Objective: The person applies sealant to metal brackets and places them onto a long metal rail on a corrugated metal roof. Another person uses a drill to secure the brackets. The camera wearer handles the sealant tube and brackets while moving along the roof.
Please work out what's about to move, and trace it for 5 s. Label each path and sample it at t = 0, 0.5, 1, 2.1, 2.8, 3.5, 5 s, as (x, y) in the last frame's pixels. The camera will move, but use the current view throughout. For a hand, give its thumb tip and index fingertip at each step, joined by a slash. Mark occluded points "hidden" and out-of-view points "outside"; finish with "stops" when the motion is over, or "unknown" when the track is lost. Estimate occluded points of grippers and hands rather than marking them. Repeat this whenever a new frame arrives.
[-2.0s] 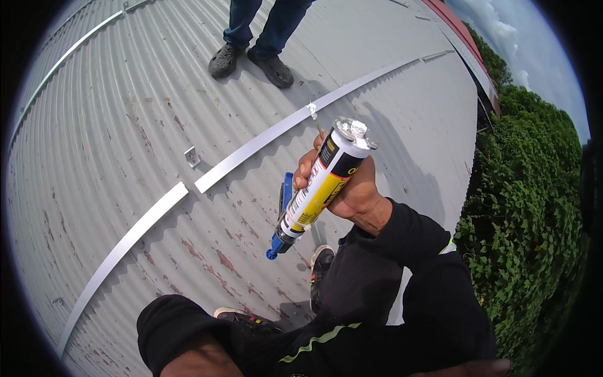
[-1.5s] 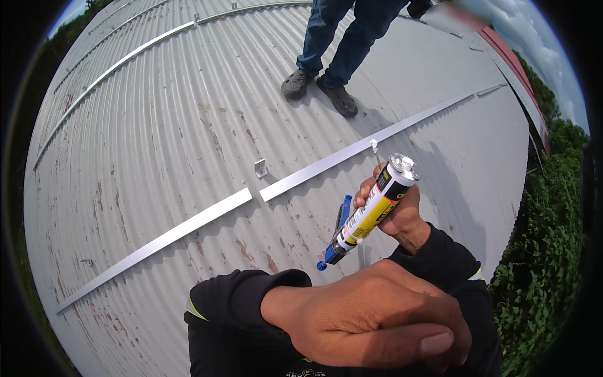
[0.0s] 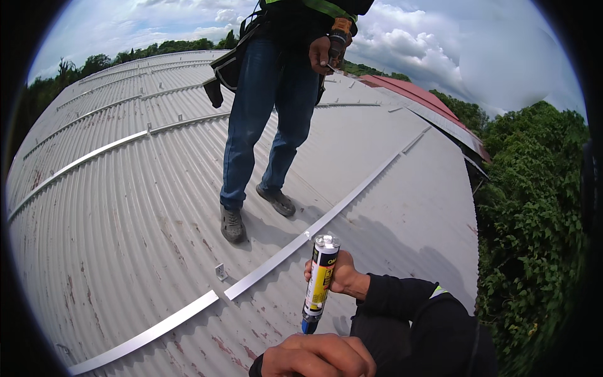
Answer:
caulking gun with sealant tube: (318, 283) (325, 283) (343, 278) (339, 291) (339, 290) (340, 289) (331, 296)
long screw tipped with white sealant: (309, 239) (321, 239) (333, 238) (316, 254) stops
left hand: outside (317, 301)/(309, 281) (350, 292)/(335, 280) (349, 292)/(331, 288) (348, 291)/(330, 288) (349, 291)/(332, 288) outside
right hand: (322, 251)/(313, 261) (335, 247)/(324, 256) (348, 246)/(337, 253) (334, 252)/(326, 265) (334, 252)/(325, 264) (334, 252)/(325, 264) (329, 253)/(330, 268)

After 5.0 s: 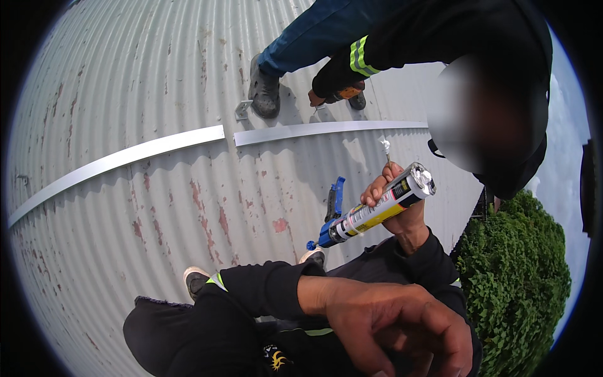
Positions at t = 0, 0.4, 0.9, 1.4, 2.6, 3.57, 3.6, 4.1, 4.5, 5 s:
caulking gun with sealant tube: (372, 211) (373, 212) (372, 213) (372, 211) (351, 213) (213, 313) (206, 312) (212, 306) (212, 302) (217, 308)
long screw tipped with white sealant: (387, 155) (388, 156) (387, 157) (388, 155) (353, 151) (318, 125) (318, 123) (319, 112) stops
left hand: outside outside outside (394, 267)/(402, 255) (357, 226)/(343, 212) (239, 312)/(224, 285) (234, 312)/(218, 284) (237, 311)/(225, 284) (238, 307)/(219, 283) (240, 310)/(222, 288)
right hand: (403, 165)/(392, 180) (405, 167)/(393, 182) (404, 167)/(392, 182) (403, 166)/(392, 181) (369, 162)/(359, 172) (322, 133)/(320, 132) (323, 131)/(320, 131) (321, 121)/(319, 121) (320, 117)/(319, 115) (323, 113)/(324, 113)

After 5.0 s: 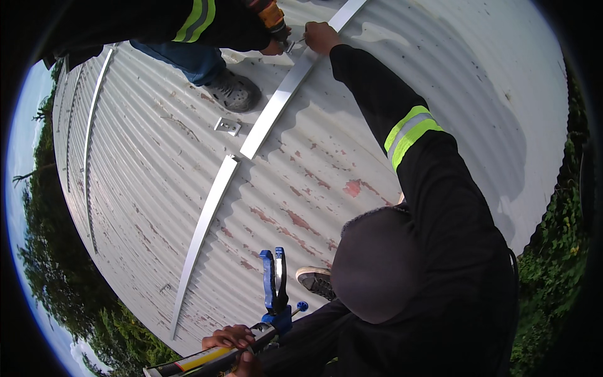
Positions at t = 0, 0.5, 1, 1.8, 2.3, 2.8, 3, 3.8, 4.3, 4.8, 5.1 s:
caulking gun with sealant tube: (220, 359) (211, 352) (209, 346) (223, 340) stops
long screw tipped with white sealant: (298, 41) (347, 125) (339, 167) (329, 187) (328, 188) (323, 190) (322, 189) (322, 188) (322, 187) (321, 186) (319, 177)
left hand: (251, 353)/(228, 343) (241, 346)/(217, 335) (217, 341)/(202, 331) (223, 337)/(213, 323) (224, 334)/(214, 320) (227, 334)/(216, 320) (228, 334)/(216, 319) (231, 334)/(219, 320) stops
right hand: (306, 35)/(308, 33) (356, 121)/(351, 126) (346, 180)/(349, 185) (340, 195)/(345, 197) (338, 196)/(344, 198) (334, 198)/(339, 200) (334, 198)/(339, 200) (333, 195)/(338, 197) (333, 195)/(337, 196) (333, 194)/(337, 195) (331, 180)/(336, 182)

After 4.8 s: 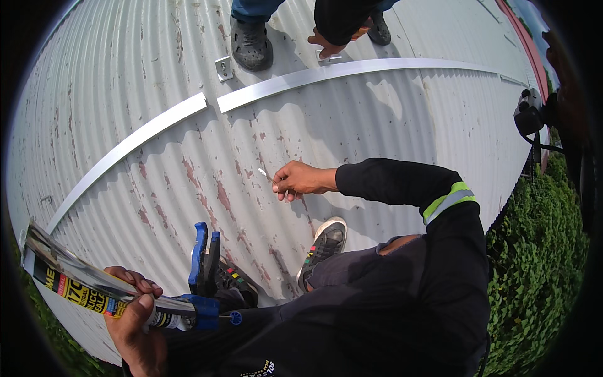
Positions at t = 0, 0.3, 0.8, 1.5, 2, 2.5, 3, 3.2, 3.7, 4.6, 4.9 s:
caulking gun with sealant tube: (125, 302) (126, 302) (149, 274) (144, 271) (110, 300) (112, 308) (112, 296) (109, 290) stops
long screw tipped with white sealant: (268, 176) (269, 168) (276, 120) (143, 213) (108, 251) (110, 263) (112, 250) (113, 247) stops
left hand: (146, 302)/(128, 275) (146, 303)/(128, 276) (188, 287)/(165, 261) (183, 277)/(138, 220) (135, 296)/(118, 254) (137, 304)/(119, 264) (137, 293)/(122, 255) (137, 288)/(122, 250) (139, 288)/(120, 244) (139, 286)/(125, 248) (138, 284)/(124, 246)
right hand: (275, 189)/(276, 192) (279, 176)/(280, 180) (276, 133)/(274, 137) (173, 230)/(181, 228) (342, 72)/(361, 60) (316, 59)/(339, 50) (321, 59)/(334, 53) stops

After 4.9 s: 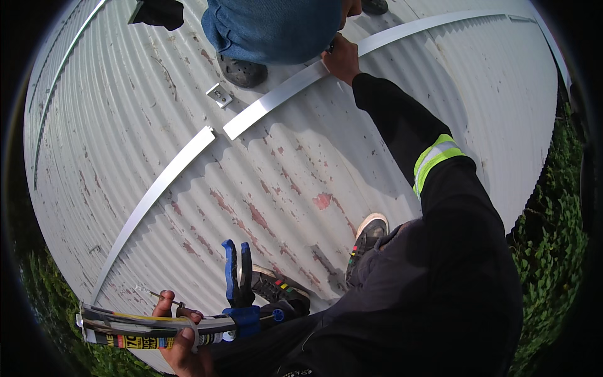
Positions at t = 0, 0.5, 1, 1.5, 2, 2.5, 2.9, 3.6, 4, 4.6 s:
small metal L-bracket: (329, 49) (326, 48) (324, 46) (321, 45) (319, 42) (304, 54) (307, 42) (321, 45) (317, 41) (322, 49)
right hand: (319, 49)/(330, 43) (319, 50)/(329, 43) (319, 51)/(327, 41) (317, 51)/(326, 40) (308, 50)/(325, 42) (312, 67)/(314, 63) (284, 70)/(277, 60) (310, 52)/(330, 38) (298, 46)/(317, 38) (329, 54)/(333, 34)

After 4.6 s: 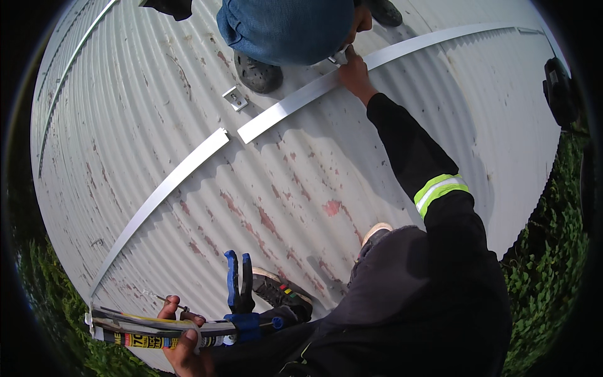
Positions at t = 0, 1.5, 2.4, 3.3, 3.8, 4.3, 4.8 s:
caulking gun with sealant tube: (171, 333) (163, 318) (193, 302) (198, 318) (203, 313) (203, 309) (208, 314)
long screw tipped with white sealant: (167, 301) (164, 285) (201, 269) (200, 284) (206, 277) (211, 274) (213, 274)
left hand: (190, 329)/(173, 299) (187, 319)/(166, 286) (230, 309)/(208, 274) (228, 322)/(207, 287) (235, 320)/(211, 281) (241, 320)/(218, 280) (248, 321)/(223, 280)
right hand: (344, 63)/(348, 43) (324, 47)/(337, 42) (351, 60)/(343, 48) (359, 54)/(354, 43) (374, 92)/(368, 80) (367, 108)/(362, 98) (367, 112)/(362, 101)

